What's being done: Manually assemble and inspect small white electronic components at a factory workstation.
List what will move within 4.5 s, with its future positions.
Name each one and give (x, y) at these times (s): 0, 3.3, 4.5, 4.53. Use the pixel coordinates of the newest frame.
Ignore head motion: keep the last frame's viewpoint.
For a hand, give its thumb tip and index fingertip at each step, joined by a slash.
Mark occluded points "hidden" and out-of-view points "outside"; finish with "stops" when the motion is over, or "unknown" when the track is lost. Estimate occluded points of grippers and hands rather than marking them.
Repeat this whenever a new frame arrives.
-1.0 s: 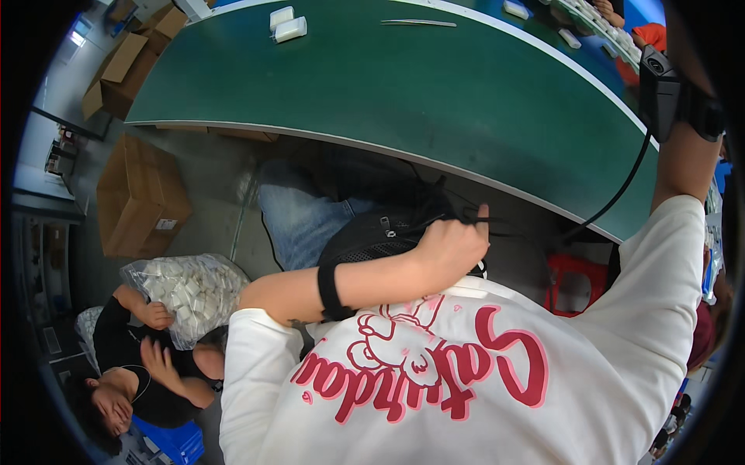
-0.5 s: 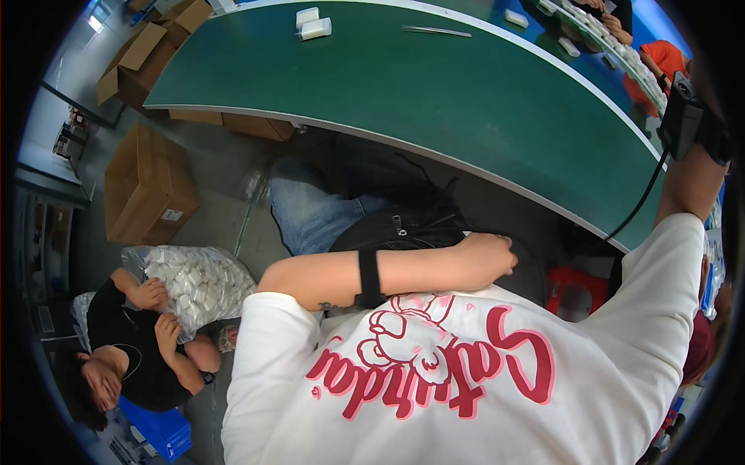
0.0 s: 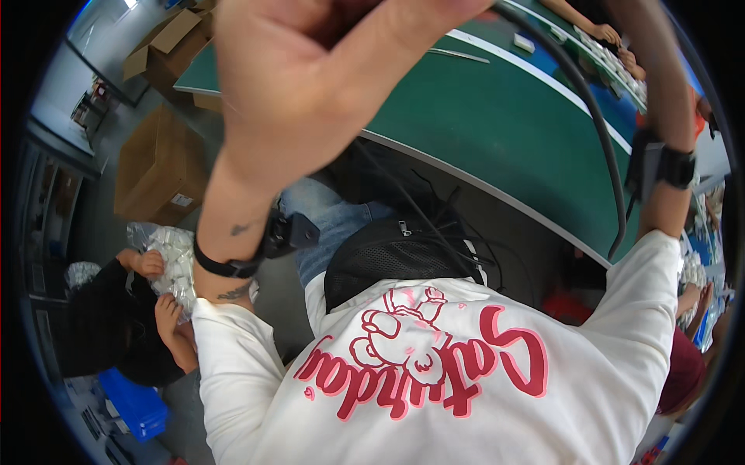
white component in clear case: hidden hidden (554, 22) (568, 27)
right hand: outside (641, 20)/outside (544, 28)/(549, 24) (560, 31)/(567, 29)

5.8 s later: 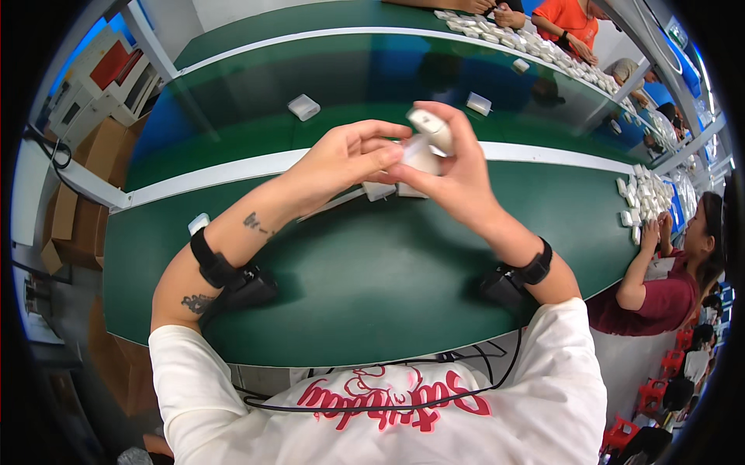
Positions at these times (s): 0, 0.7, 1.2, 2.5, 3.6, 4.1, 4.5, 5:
white component in clear case: (304, 107) (318, 157) (316, 194) stops
white component in clear case: (428, 128) (573, 190) (573, 190) hidden hidden hidden hidden hidden
white component in clear case: (419, 158) (514, 180) (558, 195) hidden hidden hidden hidden hidden
white component in clear case: (478, 103) (478, 103) (403, 129) (433, 273) stops
left hand: (398, 155)/(406, 142) (319, 173)/(303, 153) (217, 233)/(207, 198) (355, 395)/(370, 363) (225, 436)/(203, 399) (122, 406)/(153, 353) unknown
right hand: (394, 173)/(418, 110) (481, 114)/(488, 85) (409, 143)/(396, 115) (543, 84)/(506, 79) (572, 307)/(565, 296) (457, 393)/(459, 385) (458, 385)/(460, 388) (448, 417)/(443, 402)

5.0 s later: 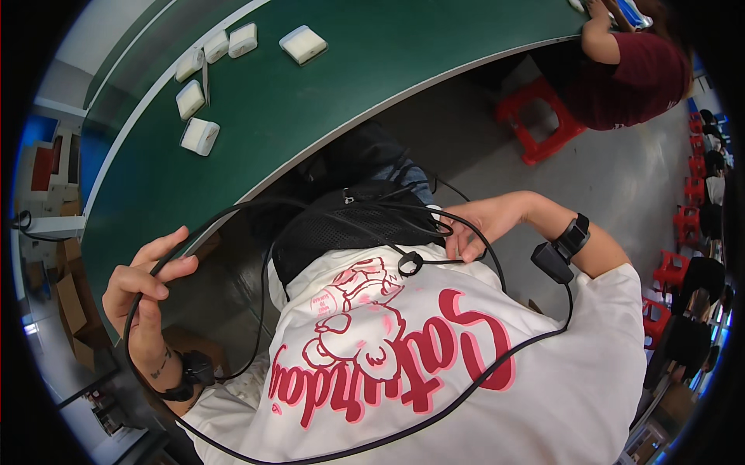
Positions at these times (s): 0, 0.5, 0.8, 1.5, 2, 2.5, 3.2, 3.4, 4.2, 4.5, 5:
left hand: (146, 312)/(154, 295) (247, 306)/(259, 288) (272, 272)/(309, 228) outside outside (397, 2)/outside (508, 128)/(522, 69) (463, 88)/(458, 34) (435, 263)/(457, 229) (445, 258)/(465, 207) (399, 268)/(411, 210)
right hand: (461, 260)/(449, 246) (533, 193)/(528, 180) (575, 55)/(542, 22) outside outside outside (520, 177)/(551, 99) (509, 250)/(490, 221) (512, 231)/(434, 191) (491, 250)/(476, 209) unknown

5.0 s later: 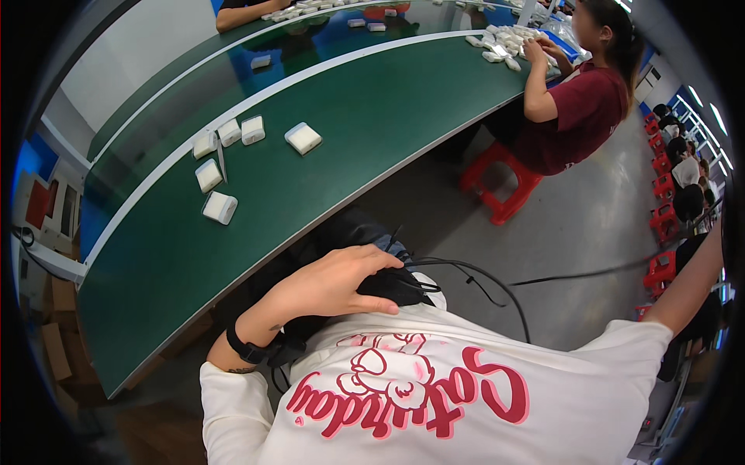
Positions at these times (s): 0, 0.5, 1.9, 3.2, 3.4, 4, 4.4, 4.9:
left hand: (393, 308)/(397, 262) (360, 235)/(356, 218) (280, 124)/(258, 118) (268, 69)/(237, 71) (242, 72)/(238, 85) (276, 90)/(297, 101) (275, 113)/(279, 117) (309, 123)/(297, 124)

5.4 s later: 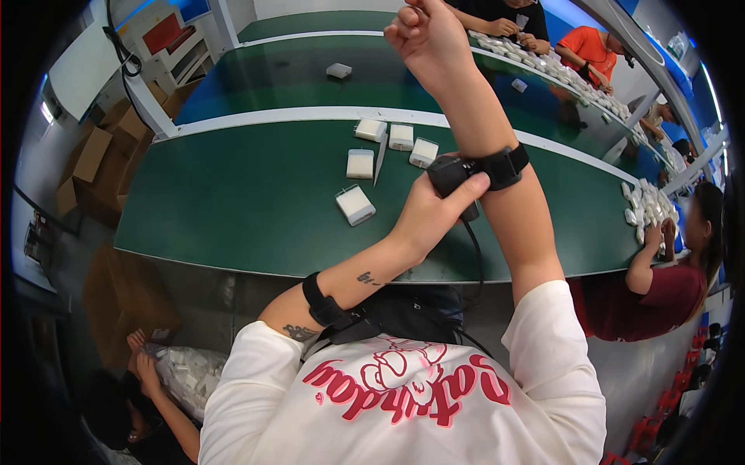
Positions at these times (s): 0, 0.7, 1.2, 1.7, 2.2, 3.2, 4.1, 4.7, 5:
white component in clear case: (339, 71) (339, 71) (321, 60) (376, 25) (392, 13) outside (383, 30) (384, 26) (392, 29)
white component in clear case: (466, 74) (466, 74) (464, 63) (385, 180) stops
white component in clear case: hidden hidden (486, 99) (464, 173) stops
white component in clear case: (519, 85) (519, 85) (519, 85) (519, 85) (475, 82) (435, 34) (429, 31) (426, 54) (426, 54)
left hand: (486, 177)/(478, 164) (334, 86)/(310, 66) (321, 78)/(307, 73) (379, 76)/(372, 39) (369, 31)/(393, 48) (390, 79)/(378, 17) (360, 27)/(393, 59) (380, 42)/(387, 55) (389, 65)/(390, 54)
right hand: outside/(408, 1) (445, 92)/(463, 66) (462, 73)/(468, 69) (457, 86)/(464, 65) (474, 90)/(478, 82) (446, 82)/(456, 25) (454, 70)/(454, 30) (453, 53)/(438, 83) (454, 51)/(439, 81)

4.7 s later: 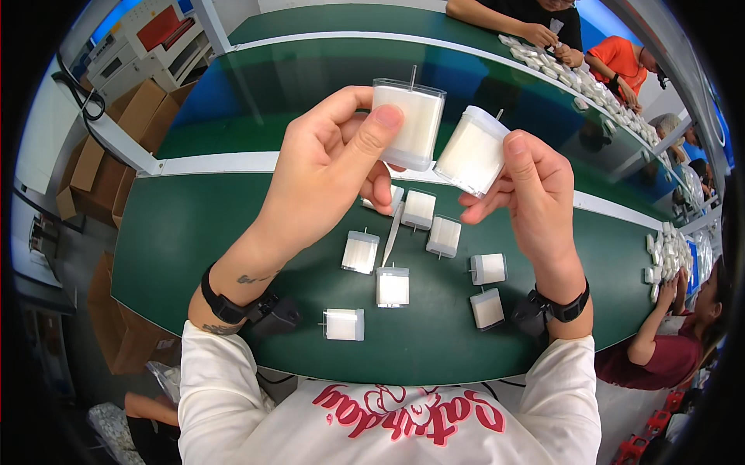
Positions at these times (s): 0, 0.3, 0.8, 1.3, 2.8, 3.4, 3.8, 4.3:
white component in clear case: (390, 200) (390, 200) hidden hidden (416, 157) (447, 163) (448, 174) (457, 145)
white component in clear case: (407, 124) (421, 120) (437, 146) (432, 160) (270, 44) stops
white component in clear case: (475, 151) (475, 150) (498, 155) (497, 164) (359, 68) stops
left hand: (396, 110)/(406, 117) (408, 148)/(410, 112) (417, 184)/(419, 90) (421, 204)/(423, 109) (416, 154)/(428, 137) (420, 204)/(442, 124) (419, 204)/(443, 133) (437, 199)/(433, 102)
right hand: (512, 131)/(478, 166) (513, 127)/(480, 165) (530, 123)/(489, 145) (528, 138)/(491, 157) (427, 201)/(436, 136) (451, 202)/(470, 128) (450, 216)/(463, 143) (472, 171)/(474, 106)

